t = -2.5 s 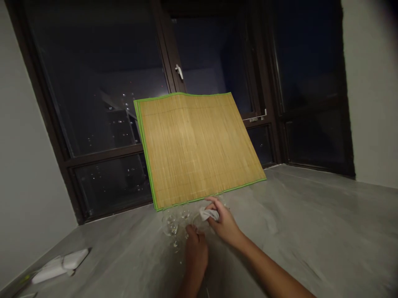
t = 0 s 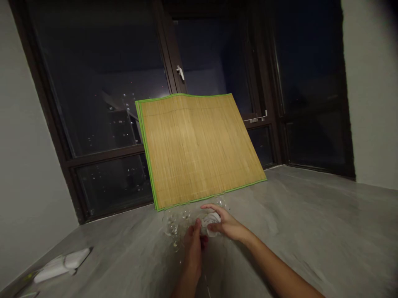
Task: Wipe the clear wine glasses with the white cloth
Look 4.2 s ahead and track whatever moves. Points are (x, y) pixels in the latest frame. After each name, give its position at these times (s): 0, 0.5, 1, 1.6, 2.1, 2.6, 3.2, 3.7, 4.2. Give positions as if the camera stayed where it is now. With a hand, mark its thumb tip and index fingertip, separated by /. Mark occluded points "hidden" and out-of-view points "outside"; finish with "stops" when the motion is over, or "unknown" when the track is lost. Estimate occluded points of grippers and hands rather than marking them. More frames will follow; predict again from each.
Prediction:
white cloth: (211, 223) (217, 207) (210, 225) (213, 234) (211, 225) (240, 217) (242, 222) hidden hidden
clear wine glass: (208, 223) (195, 225) (198, 228) (199, 222) (200, 215) (221, 208) stops
right hand: (209, 227)/(202, 208) (215, 205)/(217, 195) (207, 226)/(204, 207) (209, 233)/(202, 217) (207, 223)/(204, 210) (233, 212)/(239, 200) (236, 220)/(242, 208) unknown

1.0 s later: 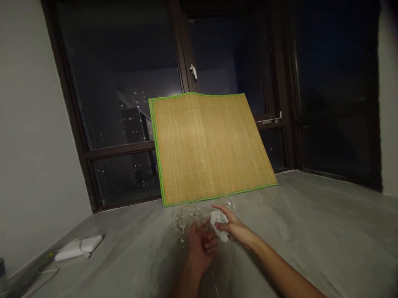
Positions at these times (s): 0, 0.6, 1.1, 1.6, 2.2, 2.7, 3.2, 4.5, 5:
white cloth: (219, 223) (221, 232) (219, 224) (249, 218) (251, 224) hidden hidden (209, 220) (211, 219)
clear wine glass: (206, 225) (207, 220) (208, 213) (230, 208) stops
clear wine glass: (181, 227) (181, 227) (181, 227) (177, 220) (177, 220) hidden hidden (201, 221) (201, 220)
left hand: (200, 219)/(209, 222) (202, 219)/(209, 227) (198, 214)/(202, 221) (178, 220)/(164, 214) (180, 221)/(169, 216) unknown
right hand: (216, 224)/(212, 206) (217, 231)/(210, 215) (216, 221)/(213, 208) (243, 213)/(249, 201) (245, 221)/(252, 209) unknown

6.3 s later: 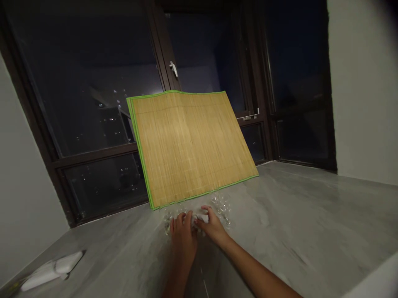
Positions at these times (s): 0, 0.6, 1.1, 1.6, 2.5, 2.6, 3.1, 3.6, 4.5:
white cloth: (201, 219) (204, 213) (197, 228) (200, 224) (203, 234) (203, 232) (200, 229) (201, 219) (203, 219)
clear wine glass: (193, 221) (181, 217) (188, 218) (203, 214) (204, 210) stops
clear wine glass: hidden hidden hidden (180, 219) (182, 220) (182, 219) (187, 220) (191, 222) (194, 221)
left hand: (190, 228)/(192, 213) (188, 216)/(177, 210) (192, 216)/(185, 212) (180, 219)/(178, 218) (188, 224)/(183, 217) (189, 223)/(185, 218) unknown
right hand: (197, 220)/(201, 208) (204, 213)/(208, 201) (192, 239)/(192, 210) (203, 222)/(206, 205) (208, 237)/(203, 224) (208, 235)/(203, 224) (202, 228)/(198, 215) (205, 222)/(200, 207) (205, 219)/(207, 202)

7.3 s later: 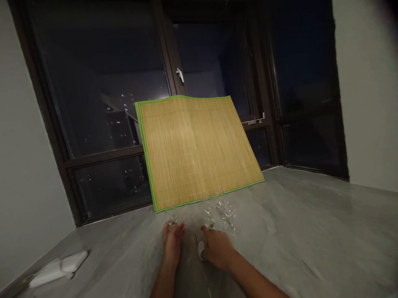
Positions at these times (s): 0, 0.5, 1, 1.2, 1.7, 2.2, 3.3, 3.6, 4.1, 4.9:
white cloth: (201, 248) (204, 241) (196, 232) (197, 228) (202, 227) (203, 223) (202, 223) (203, 223) (208, 219) (242, 200)
clear wine glass: (172, 222) (173, 219) (186, 225) (192, 225) (189, 225) (195, 224) (194, 225) (195, 225) (199, 223) (212, 221)
left hand: (177, 225)/(170, 221) (181, 226)/(174, 222) (185, 231)/(182, 220) (196, 231)/(198, 226) (184, 232)/(181, 218) (196, 234)/(192, 219) (197, 232)/(191, 217) (200, 231)/(194, 218) (203, 230)/(194, 219) (221, 230)/(218, 233)
right hand: (211, 246)/(203, 229) (212, 242)/(207, 224) (206, 241)/(196, 216) (207, 236)/(198, 215) (206, 235)/(201, 212) (209, 228)/(206, 212) (209, 228)/(205, 213) (209, 229)/(205, 211) (209, 222)/(210, 209) (244, 201)/(246, 193)

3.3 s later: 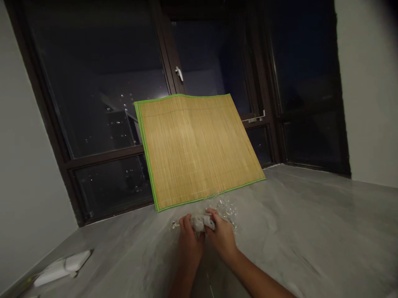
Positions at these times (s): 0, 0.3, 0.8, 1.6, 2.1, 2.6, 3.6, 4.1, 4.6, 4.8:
white cloth: (203, 222) (204, 222) (208, 218) (242, 199) (241, 201) (240, 201) (238, 201) stops
clear wine glass: (195, 223) (196, 223) (200, 222) (213, 219) (215, 220) (216, 219) (214, 216) (208, 216) (181, 230) (166, 239)
clear wine glass: hidden hidden hidden hidden hidden hidden (216, 206) (209, 207) (182, 214) (170, 221)
left hand: (199, 230)/(192, 216) (201, 229)/(195, 217) (204, 228)/(195, 218) (222, 228)/(219, 232) (219, 235)/(216, 229) (222, 249)/(218, 234) (231, 241)/(228, 220) (222, 236)/(217, 218) (192, 244)/(193, 229) (181, 245)/(183, 233)
right hand: (210, 226)/(206, 212) (210, 227)/(206, 210) (210, 220)/(211, 207) (245, 200)/(247, 192) (245, 201)/(246, 193) (244, 202)/(245, 194) (242, 201)/(242, 194) stops

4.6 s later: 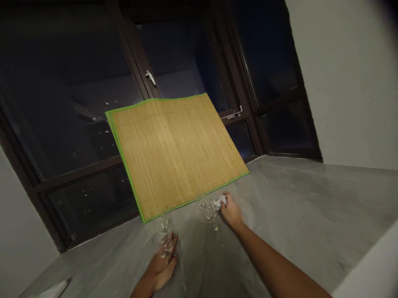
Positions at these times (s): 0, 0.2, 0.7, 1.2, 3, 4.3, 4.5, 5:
white cloth: (220, 202) (219, 202) (220, 202) (220, 203) (215, 208) (210, 212) stops
clear wine glass: (163, 243) (147, 255) (132, 272) (130, 274) (127, 276) stops
clear wine glass: (164, 224) (151, 234) (144, 238) stops
clear wine glass: (210, 212) (210, 212) (210, 212) (210, 212) (210, 212) (201, 216) (192, 229) (165, 234)
left hand: (175, 255)/(177, 238) (163, 258)/(167, 244) (151, 280)/(155, 256) (142, 294)/(148, 270) outside/(194, 291) (211, 233)/(212, 220) (202, 247)/(201, 231) (175, 256)/(174, 239)
right hand: (223, 202)/(224, 194) (223, 202)/(223, 195) (223, 203)/(223, 195) (223, 203)/(224, 196) (217, 209)/(216, 202) (214, 216)/(208, 210) (215, 215)/(210, 207) (216, 215)/(211, 207)

